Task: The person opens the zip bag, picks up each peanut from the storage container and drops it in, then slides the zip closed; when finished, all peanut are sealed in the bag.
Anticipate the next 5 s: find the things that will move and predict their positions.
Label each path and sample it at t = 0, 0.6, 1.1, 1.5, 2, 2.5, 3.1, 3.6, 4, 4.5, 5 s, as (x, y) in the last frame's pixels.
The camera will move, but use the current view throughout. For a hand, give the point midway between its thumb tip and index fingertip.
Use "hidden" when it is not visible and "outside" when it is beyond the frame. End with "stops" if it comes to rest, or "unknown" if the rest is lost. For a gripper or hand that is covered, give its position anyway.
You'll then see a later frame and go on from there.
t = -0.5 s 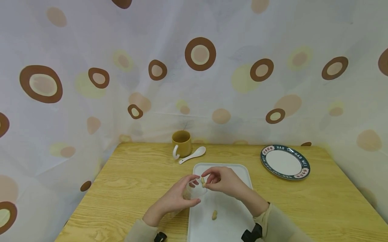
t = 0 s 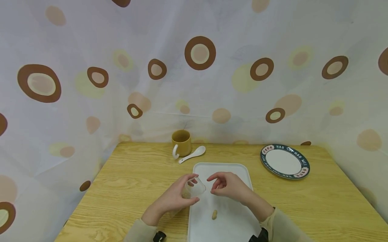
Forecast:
clear zip bag: (189, 193) (189, 193) (188, 194) (188, 194) (188, 194) (189, 194) (193, 193) (195, 189) (200, 186) (206, 188) (209, 185)
peanut in shell: (215, 214) (215, 214) (215, 214) (215, 215) (215, 207) (213, 188) hidden hidden hidden hidden hidden
left hand: (203, 184) (203, 184) (203, 184) (203, 184) (202, 184) (203, 183) (206, 183) (208, 177) (210, 173) (209, 170) (207, 168)
right hand: (213, 184) (218, 197) (219, 205) (219, 208) (220, 203) (217, 186) (211, 180) (211, 182) (209, 187) (218, 180) (226, 169)

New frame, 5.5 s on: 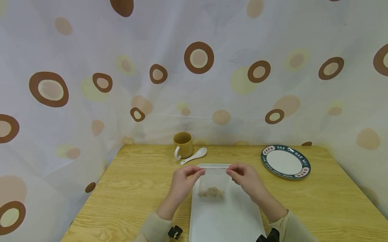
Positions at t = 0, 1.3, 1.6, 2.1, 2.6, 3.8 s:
clear zip bag: (213, 184) (215, 191) (215, 189) (214, 189) (211, 188) (168, 199)
left hand: (208, 170) (217, 177) (218, 177) (215, 179) (204, 174) (170, 187)
right hand: (229, 169) (220, 177) (220, 176) (227, 178) (220, 174) (184, 189)

